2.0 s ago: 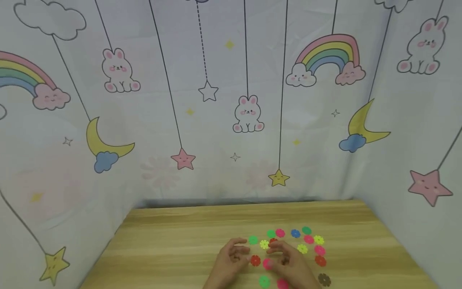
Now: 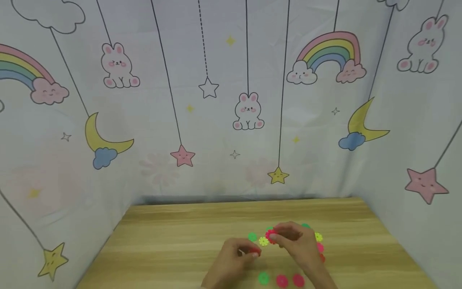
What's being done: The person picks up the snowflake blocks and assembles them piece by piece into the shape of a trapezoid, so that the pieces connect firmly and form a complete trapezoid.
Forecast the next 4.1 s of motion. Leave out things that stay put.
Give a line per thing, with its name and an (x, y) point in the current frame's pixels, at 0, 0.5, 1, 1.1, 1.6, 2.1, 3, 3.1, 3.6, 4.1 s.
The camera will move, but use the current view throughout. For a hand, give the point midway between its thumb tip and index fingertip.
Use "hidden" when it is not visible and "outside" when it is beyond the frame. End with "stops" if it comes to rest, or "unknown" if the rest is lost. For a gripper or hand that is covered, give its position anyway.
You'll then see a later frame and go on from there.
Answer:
red snowflake block: (256, 251) (255, 232) (253, 240) (251, 240) (233, 222) (231, 221) (235, 216) stops
pink snowflake block: (271, 236) (264, 227) (259, 235) (258, 235) (240, 217) (240, 218) (244, 218) stops
green snowflake block: (253, 237) (253, 237) (253, 237) (253, 237) (253, 237) (252, 238) (257, 216) stops
left hand: (256, 250) (252, 225) (251, 230) (250, 230) (231, 216) (231, 215) (236, 215) stops
right hand: (268, 230) (261, 222) (256, 230) (254, 231) (255, 220) (244, 234) (253, 212) stops

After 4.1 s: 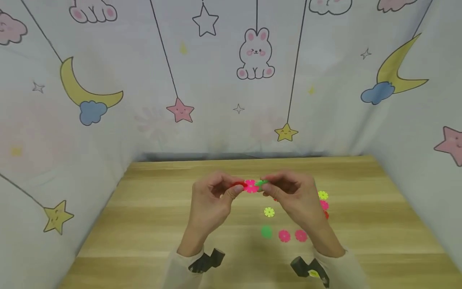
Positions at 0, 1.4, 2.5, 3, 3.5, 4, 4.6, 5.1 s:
red snowflake block: (239, 185) (236, 186) (234, 201) (230, 199) stops
pink snowflake block: (250, 186) (247, 186) (244, 196) (238, 193) stops
green snowflake block: (261, 184) (259, 185) (257, 194) (250, 190) (250, 192) hidden hidden hidden
yellow snowflake block: (269, 212) (276, 185) (266, 191) (259, 187) stops
red snowflake block: (277, 200) (277, 200) (277, 200) (277, 200) (277, 198) (275, 187) stops
left hand: (240, 186) (236, 188) (255, 191) (251, 188) stops
right hand: (258, 183) (271, 183) (261, 188) (275, 181) (270, 194) (270, 184) stops

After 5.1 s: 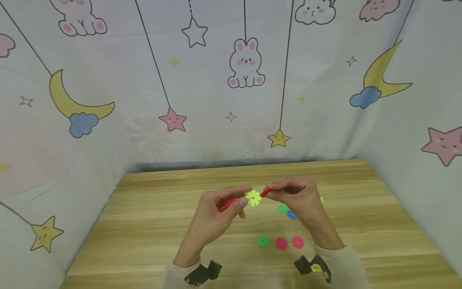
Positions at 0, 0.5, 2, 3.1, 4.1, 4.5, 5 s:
red snowflake block: (222, 209) (223, 209) (230, 241) (221, 238) (213, 233) (215, 234) (218, 240)
pink snowflake block: (230, 203) (230, 203) (237, 233) hidden hidden hidden (225, 230)
green snowflake block: hidden hidden (243, 223) (238, 222) (229, 216) (231, 216) (234, 220)
yellow snowflake block: (253, 197) (251, 198) (250, 216) (244, 213) (235, 206) (236, 206) (239, 209)
red snowflake block: (266, 192) (264, 193) (253, 205) (251, 204) (241, 197) (243, 196) (245, 200)
green snowflake block: hidden hidden hidden (268, 196) (262, 185) (256, 193) (255, 198)
left hand: (246, 194) (246, 196) (247, 200) (245, 199) (237, 192) (237, 191) (242, 195)
right hand: (263, 191) (260, 193) (250, 195) (263, 194) (255, 183) (251, 192) (254, 197)

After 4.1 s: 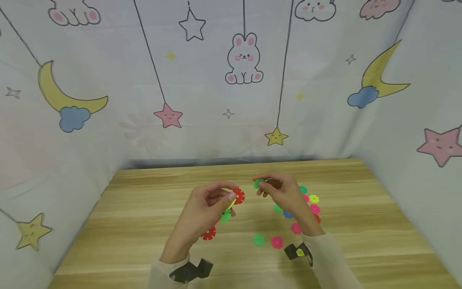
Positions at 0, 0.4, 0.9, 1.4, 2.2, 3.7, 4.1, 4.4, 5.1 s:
red snowflake block: (209, 233) (210, 234) (213, 240) (213, 238) (211, 236) (214, 246) (210, 248) (215, 255) (217, 256)
pink snowflake block: hidden hidden (220, 229) (220, 228) (217, 228) (219, 235) (217, 238) (220, 244) (222, 248)
green snowflake block: (225, 215) (227, 215) (230, 219) (228, 219) (225, 219) (224, 226) (222, 228) (225, 232) (225, 237)
yellow snowflake block: (232, 205) (232, 205) (235, 208) (233, 207) hidden (227, 216) (228, 220) (230, 223) (230, 228)
red snowflake block: (238, 196) (240, 194) (242, 199) (241, 196) (233, 195) (234, 209) (235, 214) (237, 217) (236, 221)
green snowflake block: (258, 184) (253, 192) (252, 196) (249, 195) (244, 195) (244, 200) (246, 206) (247, 209) (245, 213)
pink snowflake block: (274, 193) (274, 193) (274, 193) (274, 193) (274, 193) (255, 197) (258, 202) (255, 205) (252, 207)
left hand: (233, 191) (234, 190) (238, 194) (237, 192) (239, 193) (237, 192) (241, 195) (243, 198) (246, 204)
right hand: (252, 182) (248, 191) (251, 196) (246, 197) (266, 179) (251, 191) (251, 198) (249, 201) (258, 184)

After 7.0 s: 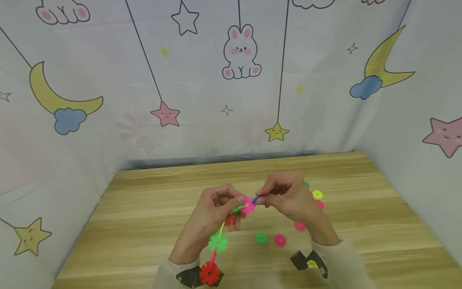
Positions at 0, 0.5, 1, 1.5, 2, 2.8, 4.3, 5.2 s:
red snowflake block: (209, 273) (216, 272) (213, 271) (213, 272) (212, 272) (209, 272) (247, 277) (244, 283)
pink snowflake block: (214, 256) (219, 255) (216, 255) (217, 256) (215, 256) (212, 257) (244, 268) (241, 278)
green snowflake block: (218, 242) (222, 243) (220, 241) (221, 243) (220, 242) (217, 243) (241, 256) (238, 267)
yellow snowflake block: (222, 229) (225, 228) (224, 228) (224, 229) (223, 229) (222, 229) (237, 245) (234, 253)
red snowflake block: (229, 220) (232, 219) (230, 219) (231, 219) (230, 219) (228, 220) (235, 234) (232, 241)
green snowflake block: (238, 210) (239, 209) (238, 208) (239, 209) (238, 210) (237, 210) (242, 225) (238, 231)
pink snowflake block: (248, 206) (249, 205) (248, 204) (249, 205) (249, 206) (247, 207) (248, 216) (245, 222)
blue snowflake block: (256, 198) (256, 198) (257, 197) (258, 199) (258, 200) (257, 200) (252, 206) (250, 210)
teal snowflake block: hidden hidden hidden (303, 186) (294, 186) (275, 193) (259, 195) (257, 201)
right hand: (254, 199) (256, 196) (274, 175) (297, 180) (287, 182) (269, 189) (253, 186) (274, 199)

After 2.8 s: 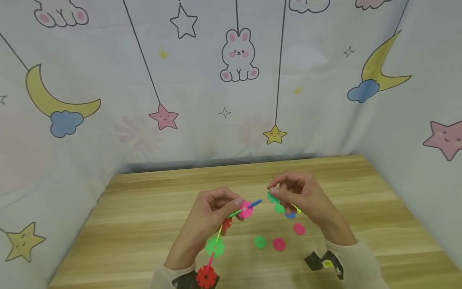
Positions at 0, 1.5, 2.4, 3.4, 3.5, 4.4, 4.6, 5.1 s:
red snowflake block: (206, 277) (245, 281) (242, 288) hidden hidden hidden hidden hidden
pink snowflake block: (210, 261) (242, 272) (239, 282) (230, 285) stops
green snowflake block: (214, 246) (239, 260) (236, 271) (228, 271) (228, 271) (229, 275) (231, 279) (231, 274)
yellow snowflake block: (219, 233) (235, 248) (232, 257) (226, 255) (226, 256) stops
red snowflake block: (226, 223) (233, 237) (229, 244) (224, 242) stops
green snowflake block: (235, 214) (240, 228) (236, 234) (231, 231) stops
pink snowflake block: (245, 210) (246, 219) (243, 225) stops
blue snowflake block: (255, 203) (250, 209) (249, 213) (245, 211) stops
teal snowflake block: (274, 196) (257, 198) (254, 204) stops
green snowflake block: (279, 208) hidden (280, 207) (266, 197) (265, 197) (265, 201) stops
left hand: (240, 202) (250, 201) stops
right hand: (267, 192) (251, 189) (272, 202) (263, 200) (262, 201) (263, 206) stops

